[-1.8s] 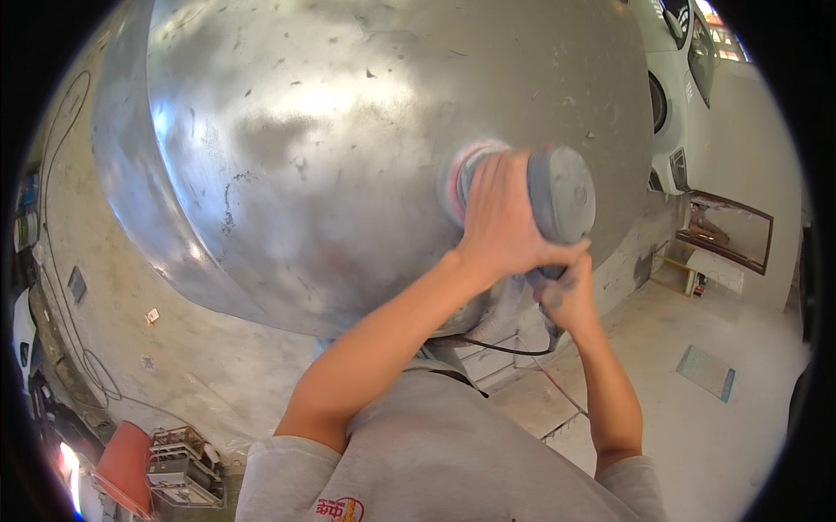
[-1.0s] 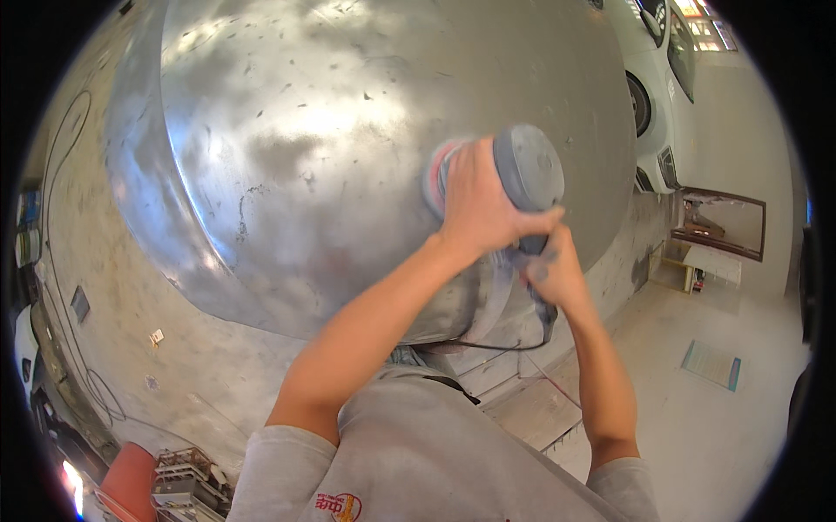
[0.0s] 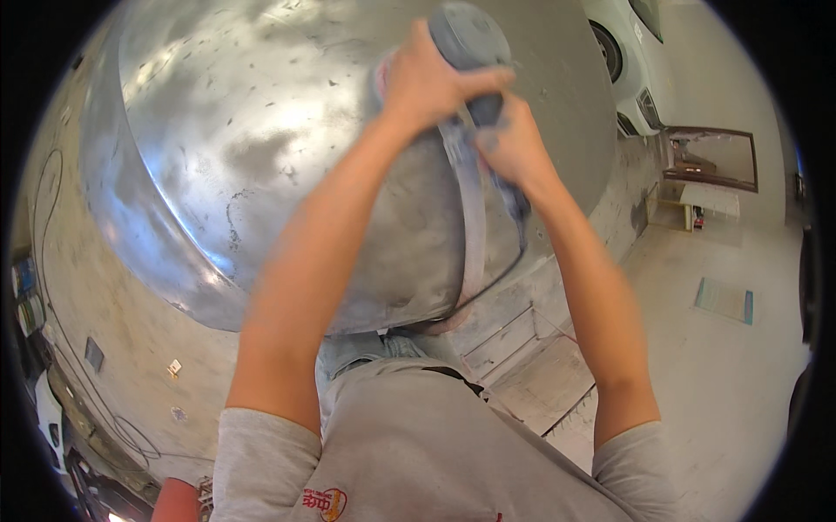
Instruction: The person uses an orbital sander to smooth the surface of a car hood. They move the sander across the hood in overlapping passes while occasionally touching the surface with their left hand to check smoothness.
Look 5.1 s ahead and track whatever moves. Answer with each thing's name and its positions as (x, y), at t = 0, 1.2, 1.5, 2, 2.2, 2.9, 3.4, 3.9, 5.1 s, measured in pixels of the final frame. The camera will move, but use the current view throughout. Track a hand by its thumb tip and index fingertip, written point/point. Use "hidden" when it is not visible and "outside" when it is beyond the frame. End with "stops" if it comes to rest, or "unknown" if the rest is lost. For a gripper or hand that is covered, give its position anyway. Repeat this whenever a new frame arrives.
gray orbital sander: (444, 63) (465, 154) (460, 143) (454, 127) (454, 134) (450, 94) (436, 22) (440, 38) (444, 14)
left hand: (498, 82)/(437, 33) (520, 188)/(461, 124) (523, 185)/(457, 120) (515, 163)/(449, 99) (513, 170)/(447, 105) (501, 124)/(447, 60) (293, 49)/(258, 20) (353, 212)/(335, 148) (217, 43)/(204, 14)
right hand: (473, 137)/(472, 109) (503, 226)/(502, 198) (506, 227)/(505, 204) (493, 202)/(491, 178) (487, 204)/(489, 178) (472, 135)/(473, 107) (447, 56)/(453, 62) (449, 66)/(455, 70) (447, 42)/(456, 61)

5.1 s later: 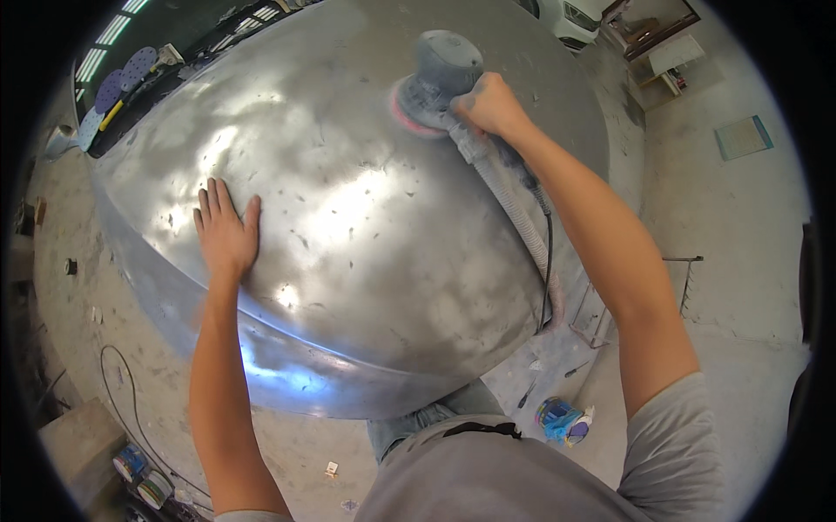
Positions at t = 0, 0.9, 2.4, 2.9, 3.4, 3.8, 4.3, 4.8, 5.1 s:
gray orbital sander: (436, 85) (482, 124) (456, 127) (454, 138) (430, 113) (431, 143) (390, 110) (375, 109) (431, 96)
right hand: (456, 109)/(471, 120) (510, 147)/(518, 152) (486, 142)/(496, 144) (489, 156)/(494, 153) (459, 139)/(463, 130) (464, 172)/(465, 147) (420, 137)/(430, 124) (410, 130)/(420, 120) (456, 124)/(465, 119)

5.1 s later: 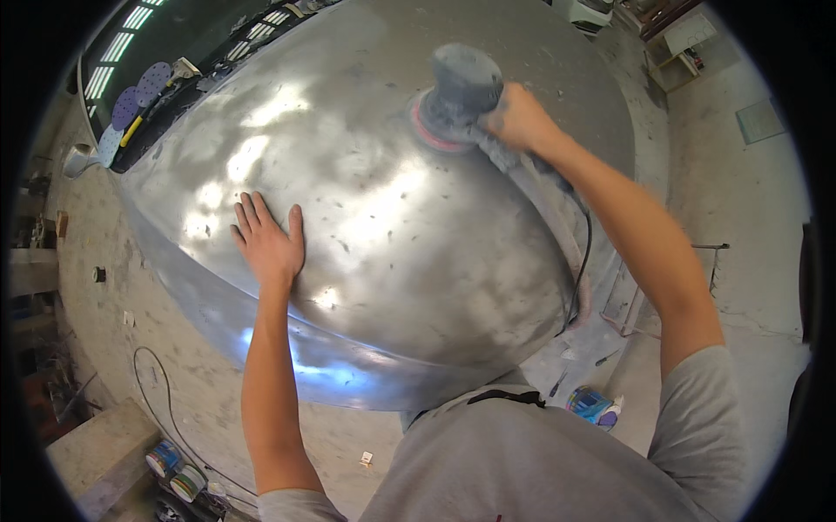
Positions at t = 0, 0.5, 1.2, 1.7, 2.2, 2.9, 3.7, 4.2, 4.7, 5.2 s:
gray orbital sander: (457, 98) (443, 130) (444, 72) (416, 67) (437, 71) (449, 87) (434, 77) (434, 68) (437, 63) (425, 79)
left hand: (295, 208)/(251, 194) (302, 177)/(256, 166) (391, 160)/(337, 132) (407, 218)/(373, 169) (262, 187)/(221, 179) (295, 167)/(252, 156) unknown
right hand: (484, 125)/(491, 119) (478, 147)/(487, 131) (473, 90)/(484, 89) (443, 79)/(460, 85) (469, 90)/(486, 97) (444, 73)/(464, 35) (428, 64)/(431, 22) (417, 67)/(430, 26) (425, 57)/(438, 20) (419, 57)/(432, 19)

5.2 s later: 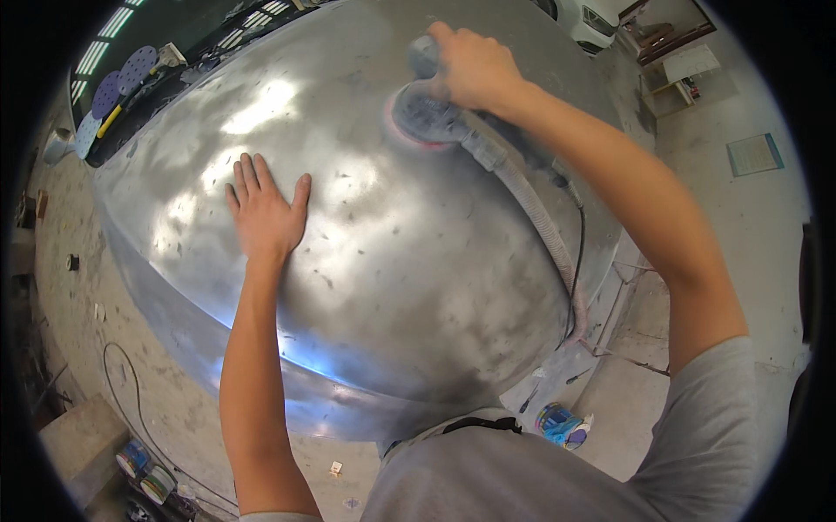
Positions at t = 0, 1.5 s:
gray orbital sander: (430, 97) (409, 81)
right hand: (427, 72)/(447, 30) (400, 78)/(409, 29)

